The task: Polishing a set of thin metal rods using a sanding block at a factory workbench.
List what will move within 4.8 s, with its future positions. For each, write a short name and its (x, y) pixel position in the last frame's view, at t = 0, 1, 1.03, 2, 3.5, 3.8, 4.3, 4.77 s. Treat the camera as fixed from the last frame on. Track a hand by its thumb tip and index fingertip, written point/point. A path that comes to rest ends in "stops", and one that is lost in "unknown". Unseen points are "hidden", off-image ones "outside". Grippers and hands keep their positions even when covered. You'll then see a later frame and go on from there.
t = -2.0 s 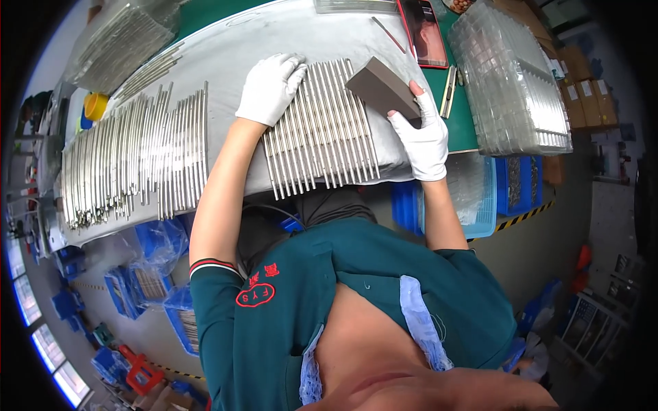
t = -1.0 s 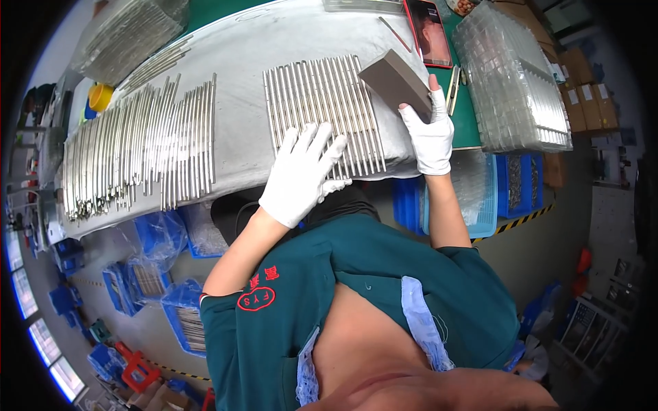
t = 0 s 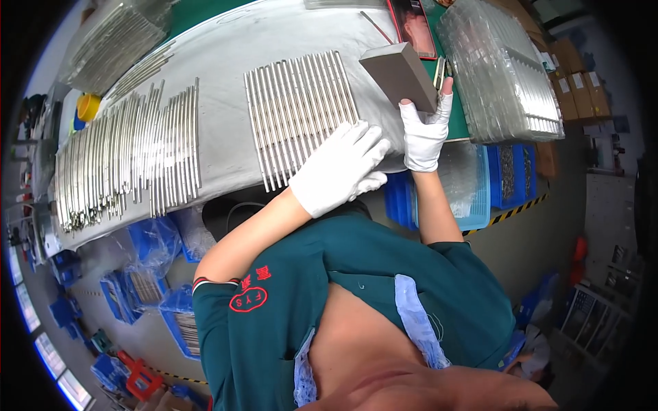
dark grey sanding block: (399, 75) (350, 117) (333, 121) (309, 126) (371, 113) (373, 109) (362, 106) (364, 96)
set of thin metal rods: (304, 115) (306, 116) (306, 116) (305, 116) (320, 114) stops
left hand: (372, 175)/(381, 142) (280, 151)/(242, 118) (281, 150)/(243, 117) (282, 152)/(246, 119) (294, 160)/(258, 111) (292, 159)/(259, 113) (298, 157)/(262, 110) (305, 149)/(272, 102)
right hand: (397, 101)/(448, 75) (374, 128)/(356, 98) (360, 131)/(341, 101) (345, 134)/(327, 105) (387, 127)/(375, 97) (382, 122)/(369, 90) (374, 119)/(363, 88) (382, 112)/(378, 74)

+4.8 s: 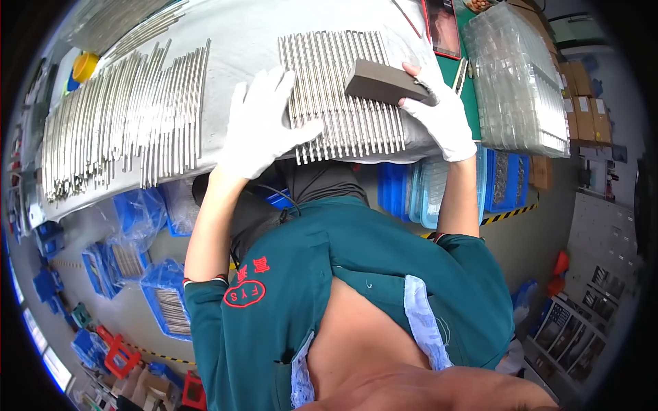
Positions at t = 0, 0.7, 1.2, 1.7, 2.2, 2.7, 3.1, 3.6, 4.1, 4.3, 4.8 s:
dark grey sanding block: (387, 83) (374, 82) (309, 104) (343, 95) (338, 67) (386, 80) (419, 100) (328, 102) (332, 86) (420, 43) (371, 99)
set of thin metal rods: (341, 95) (315, 96) (314, 96) (313, 94) (315, 96) (328, 94) (334, 94) stops
left hand: (318, 128)/(289, 74) (289, 126)/(247, 79) (288, 131)/(248, 84) (291, 133)/(247, 86) (290, 131)/(248, 84) (330, 123)/(311, 76) (289, 136)/(261, 86) (297, 135)/(267, 84) stops
right hand: (402, 103)/(404, 64) (390, 107)/(391, 68) (343, 116)/(329, 84) (359, 116)/(348, 79) (354, 91)/(350, 49) (401, 96)/(398, 62) (433, 118)/(435, 84) (367, 115)/(356, 82) (362, 103)/(360, 65) (415, 70)/(446, 42) (388, 114)/(387, 80)

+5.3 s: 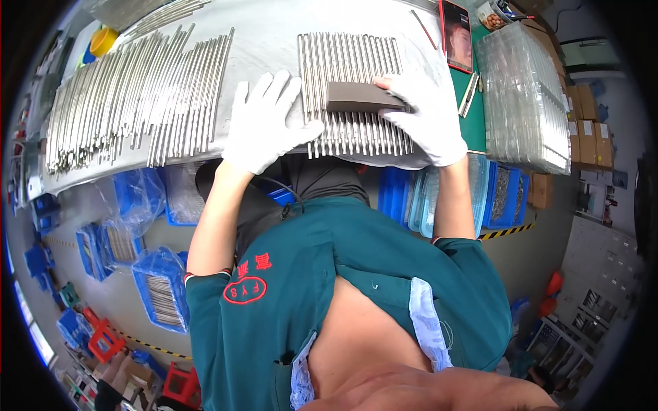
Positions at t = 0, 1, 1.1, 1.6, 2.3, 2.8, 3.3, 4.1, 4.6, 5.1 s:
dark grey sanding block: (368, 98) (382, 96) (382, 96) (382, 99) (362, 96) (405, 89) (398, 95) (401, 105) (339, 99) (449, 77)
left hand: (315, 127)/(292, 79) (311, 153)/(312, 126) (311, 154)/(313, 127) (307, 155)/(319, 130) (306, 151)/(325, 128) (311, 155)/(320, 127) (327, 130)/(314, 80) (308, 133)/(288, 79) (312, 131)/(278, 67) (307, 126)/(285, 77)
right hand: (380, 112)/(371, 80) (397, 119)/(400, 81) (398, 119)/(400, 81) (398, 117)/(402, 82) (372, 111)/(361, 78) (419, 117)/(423, 79) (413, 116)/(414, 81) (409, 123)/(408, 89) (364, 117)/(353, 83) (446, 97)/(475, 79)

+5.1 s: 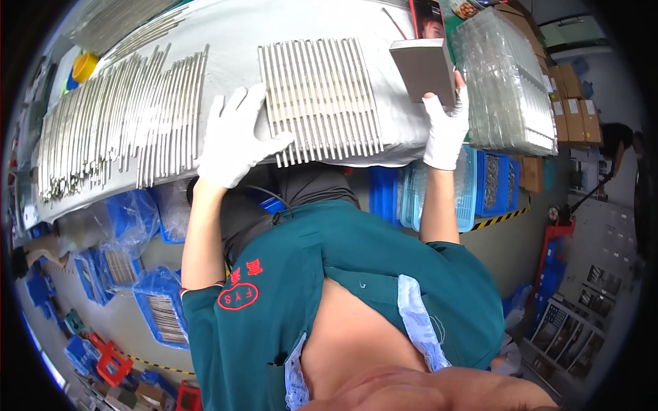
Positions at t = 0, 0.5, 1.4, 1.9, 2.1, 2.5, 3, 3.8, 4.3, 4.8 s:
dark grey sanding block: (425, 71) (385, 105) (396, 64) (390, 92) (375, 95) (385, 94) (342, 106) (416, 62) (410, 75) (415, 76)
left hand: (287, 135)/(262, 89) (281, 136)/(259, 91) (282, 133)/(262, 91) (286, 126)/(252, 84) (288, 128)/(252, 84) (296, 128)/(255, 82) (297, 129)/(259, 81) (295, 127)/(262, 83) (322, 68)/(313, 40) (296, 63)/(293, 35)
right hand: (423, 91)/(451, 71) (395, 119)/(395, 86) (401, 93)/(420, 60) (401, 114)/(401, 80) (391, 110)/(388, 78) (400, 112)/(397, 80) (373, 116)/(362, 87) (414, 82)/(443, 61) (408, 98)/(437, 77) (412, 99)/(442, 79)

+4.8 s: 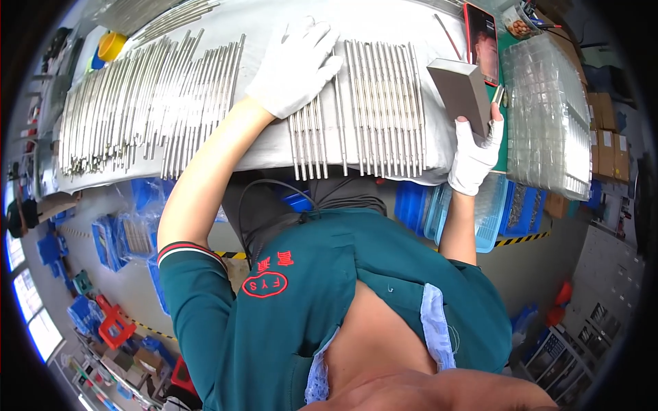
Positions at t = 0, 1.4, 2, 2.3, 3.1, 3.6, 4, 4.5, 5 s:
set of thin metal rods: (356, 106) (343, 106) (349, 106) (336, 107) (319, 112) (322, 107) (328, 102) stops
left hand: (338, 64)/(337, 32) (378, 78)/(382, 41) (381, 74)/(393, 64) (366, 70)/(370, 34) (392, 80)/(379, 41) (379, 88)/(365, 38) (371, 193)/(369, 133) (397, 197)/(408, 141) (396, 195)/(405, 141)

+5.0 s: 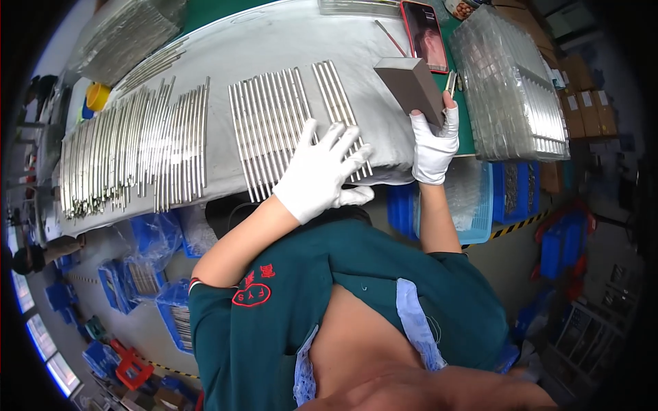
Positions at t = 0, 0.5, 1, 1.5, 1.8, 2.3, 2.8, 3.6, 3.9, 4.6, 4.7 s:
dark grey sanding block: (412, 89) (412, 90) (413, 90) (412, 88) (414, 88) (412, 87) (410, 89) (398, 78) (403, 89) (397, 92) (398, 90)
set of thin metal rods: (291, 128) (297, 127) (312, 124) (306, 125) (316, 122) (319, 121) (326, 118) (329, 116) stops
left hand: (367, 199)/(366, 146) (321, 205)/(309, 156) (359, 201)/(356, 144) (346, 204)/(340, 149) (323, 203)/(304, 146) (328, 201)/(308, 144) (330, 195)/(307, 138) (270, 139)/(259, 118) (268, 135)/(259, 114) (315, 183)/(305, 146) (312, 183)/(306, 146)
right hand: (408, 111)/(441, 90) (408, 112)/(441, 89) (409, 112)/(443, 90) (410, 110)/(443, 88) (413, 109)/(444, 88) (410, 108)/(440, 86) (408, 111)/(439, 89) (404, 93)/(426, 71) (407, 108)/(425, 82) (403, 119)/(419, 86) (403, 119)/(419, 86)

